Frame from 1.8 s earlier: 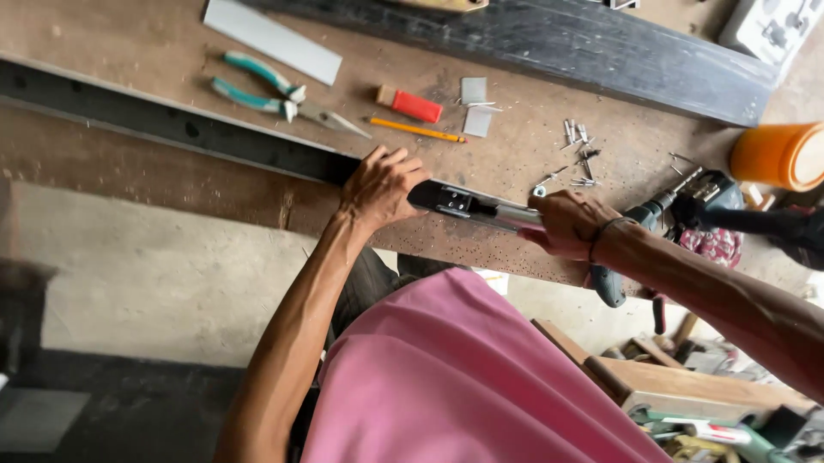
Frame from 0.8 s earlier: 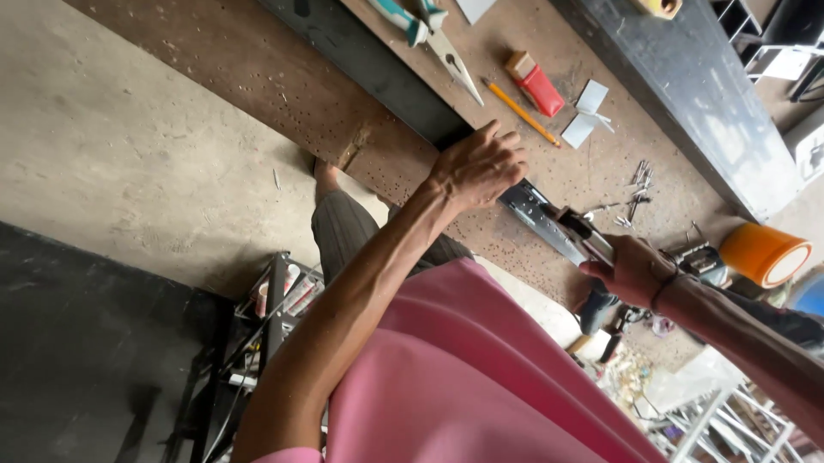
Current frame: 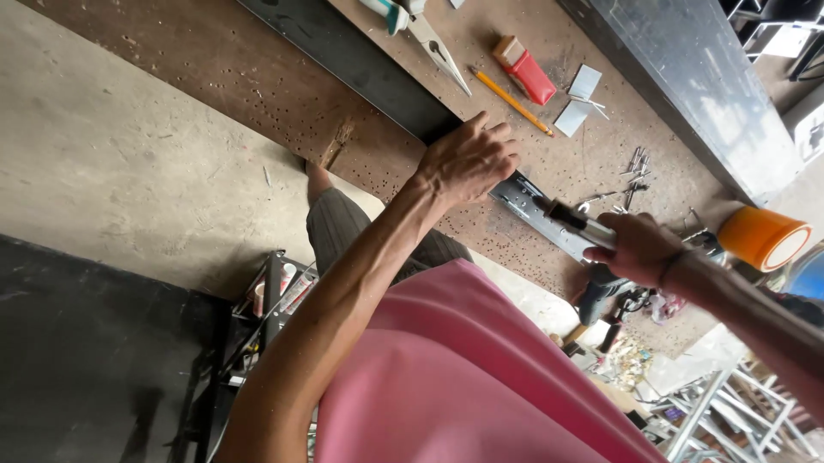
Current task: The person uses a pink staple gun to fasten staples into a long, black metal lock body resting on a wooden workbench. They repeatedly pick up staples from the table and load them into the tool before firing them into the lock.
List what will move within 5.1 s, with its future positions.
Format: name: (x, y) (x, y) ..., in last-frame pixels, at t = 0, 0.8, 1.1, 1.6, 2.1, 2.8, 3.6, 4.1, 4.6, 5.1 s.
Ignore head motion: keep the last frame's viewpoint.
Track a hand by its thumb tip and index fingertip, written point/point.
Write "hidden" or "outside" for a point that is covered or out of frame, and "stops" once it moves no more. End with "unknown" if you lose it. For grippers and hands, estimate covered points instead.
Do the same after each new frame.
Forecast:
pink rivet gun with green handle: (597, 233) (749, 271) (599, 292) (579, 287) (575, 272) (568, 264) (560, 263) (576, 280) (566, 271) (586, 330)
left hand: (493, 171)/(491, 167) (503, 207)/(510, 161) (511, 204)/(503, 169) (509, 203)/(508, 167) (498, 195)/(497, 164) (498, 187)/(502, 166) (497, 192)/(500, 163) (503, 198)/(498, 162) (502, 195)/(497, 162) (547, 210)/(537, 163)
right hand: (587, 254)/(599, 240) (729, 303)/(718, 290) (578, 304)/(583, 312) (565, 287)/(567, 298) (555, 279)/(573, 280) (556, 276)/(574, 272) (540, 268)/(553, 273) (587, 322)/(566, 300) (537, 277)/(560, 289) (569, 342)/(579, 342)

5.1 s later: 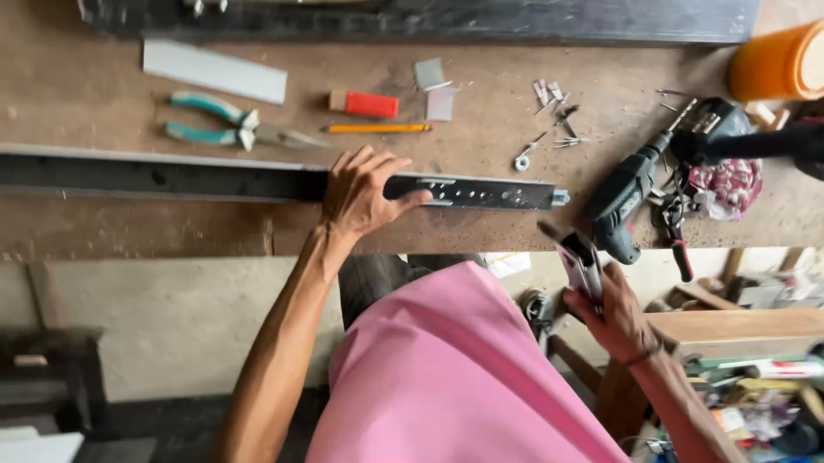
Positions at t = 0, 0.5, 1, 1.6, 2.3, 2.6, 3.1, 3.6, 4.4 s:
pink rivet gun with green handle: (583, 274) (621, 300) (672, 267) (600, 230) (570, 211) (559, 230) (524, 245) (518, 221) (531, 221)
small silver rivet: hidden hidden (547, 95) (635, 151) (523, 122) (491, 155) hidden hidden hidden
left hand: (431, 198)/(407, 165) (561, 130)/(558, 118) (524, 100)/(525, 102) (639, 158)/(630, 137) (582, 222)/(526, 111) (523, 207)/(489, 116) (433, 217)/(418, 177) stops
right hand: (568, 294)/(585, 288) (623, 315)/(629, 333) (669, 281)/(634, 248) (603, 239)/(564, 226) (561, 256)/(564, 257) (539, 241)/(560, 260) (505, 253)/(527, 270) (513, 246)/(525, 225) (558, 254)/(554, 243)

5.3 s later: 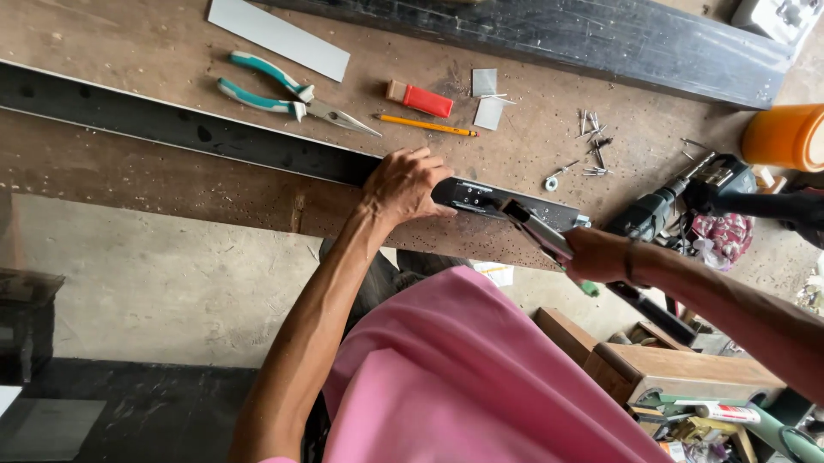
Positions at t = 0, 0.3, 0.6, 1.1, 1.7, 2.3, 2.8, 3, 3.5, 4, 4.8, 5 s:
pink rivet gun with green handle: (551, 240) (538, 242) (530, 242) (528, 248) (528, 243) (603, 334) (646, 308) (637, 291) (606, 270) (608, 275) (620, 255) (604, 260)
small silver rivet: hidden hidden hidden hidden hidden hidden (601, 128) (613, 150) (665, 239) (659, 243) (586, 166) (560, 183)
left hand: (465, 215)/(449, 179) (464, 217)/(450, 178) (465, 214)/(450, 177) (472, 222)/(456, 183) (473, 224)/(457, 183) (578, 153)/(584, 148) (599, 126)/(601, 127) (665, 187)/(666, 182) (676, 229)/(653, 229) (655, 249)/(646, 238) (641, 263)/(585, 149) (592, 255)/(579, 152)
right hand: (575, 277)/(572, 273) (517, 263)/(547, 263) (512, 257)/(530, 258) (518, 265)/(536, 262) (525, 265)/(530, 251) (596, 350)/(599, 360) (640, 315)/(634, 339) (643, 294)/(618, 309) (618, 280)/(586, 289) (622, 285)/(584, 295) (589, 286)/(597, 288) (576, 283)/(585, 289)

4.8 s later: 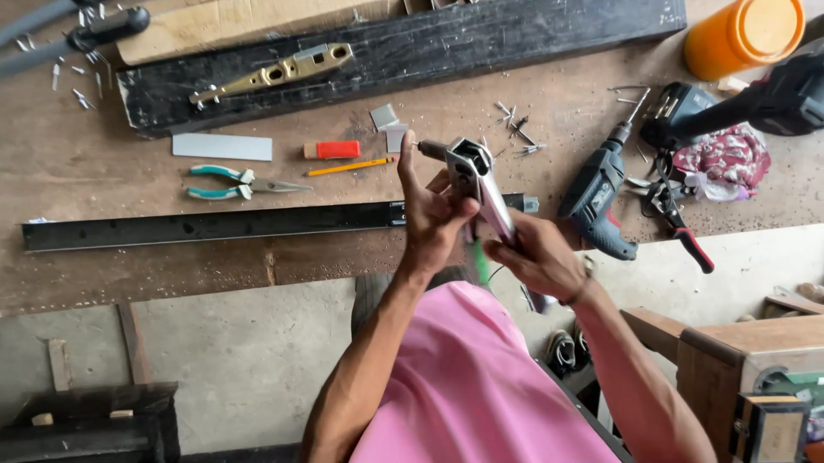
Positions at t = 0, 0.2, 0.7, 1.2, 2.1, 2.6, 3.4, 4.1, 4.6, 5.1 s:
pink rivet gun with green handle: (487, 208) (506, 220) (509, 255) (505, 235) (500, 236) (523, 244) (521, 233) (618, 290) (478, 189) (535, 82)
small silver rivet: (415, 145) (435, 168) hidden hidden hidden hidden hidden hidden hidden hidden
left hand: (486, 207)/(407, 133) (452, 216)/(415, 137) (407, 230)/(399, 193) (405, 229)/(397, 197) (404, 228)/(397, 197) (404, 228)/(397, 198) (404, 232)/(396, 198) (406, 233)/(398, 192) (507, 177)/(499, 167) (563, 105)/(541, 87)
right hand: (487, 248)/(496, 247) (485, 250)/(503, 254) (495, 264)/(527, 277) (496, 259)/(516, 247) (489, 260)/(506, 250) (547, 273)/(543, 268) (504, 251)/(532, 257) (620, 319)/(635, 331) (580, 234)/(601, 194) (531, 227)/(561, 145)

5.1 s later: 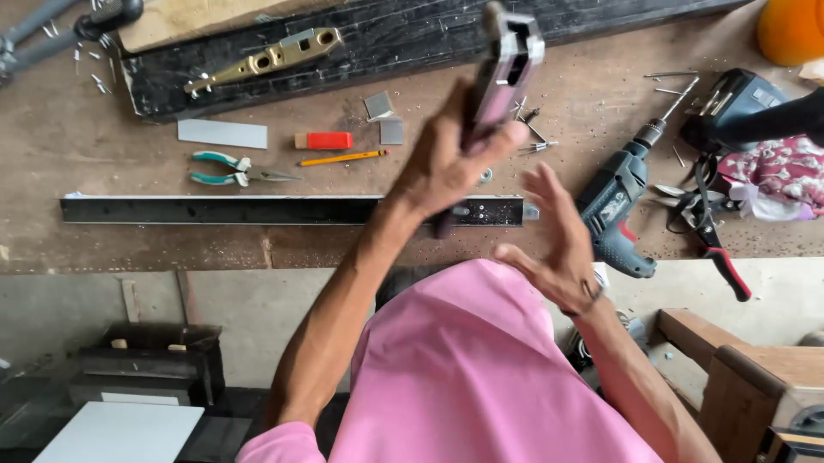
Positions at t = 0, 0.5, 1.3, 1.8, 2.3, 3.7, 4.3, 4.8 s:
pink rivet gun with green handle: (492, 103) (633, 297) (575, 228) (517, 236) (481, 210) (446, 201) (479, 205) (480, 208)
small silver rivet: (488, 149) (487, 150) (530, 142) (477, 180) (436, 129) hidden hidden hidden
left hand: (519, 134)/(504, 107) (476, 137)/(494, 137) (525, 151)/(528, 117) (452, 168)/(443, 150) (479, 238)/(405, 124) (390, 224)/(378, 194) (397, 216)/(382, 195) (396, 213)/(382, 194)
right hand: (495, 255)/(542, 164) (602, 305)/(591, 308) (544, 225)/(515, 225) (524, 253)/(475, 260) (500, 261)/(519, 277) (457, 215)/(465, 194) (497, 225)/(503, 209) (523, 236)/(521, 228)

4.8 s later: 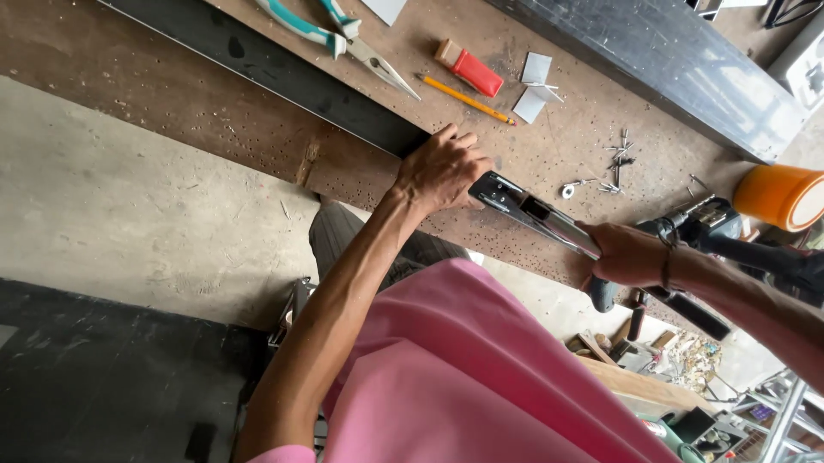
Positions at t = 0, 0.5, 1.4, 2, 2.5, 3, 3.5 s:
pink rivet gun with green handle: (569, 233) (554, 225) (554, 227) (594, 271) (616, 366) (679, 171) (695, 168)
left hand: (481, 196)/(478, 169) (479, 195)/(476, 170) (485, 202)/(479, 170) (487, 203)/(491, 167) (492, 213)/(494, 169) (505, 216)/(503, 162) outside
right hand: (600, 275)/(589, 263) (543, 242)/(558, 237) (541, 250)/(562, 244) (574, 292)/(594, 295) (601, 376)/(596, 390) (648, 187)/(659, 179) (669, 200)/(686, 186)

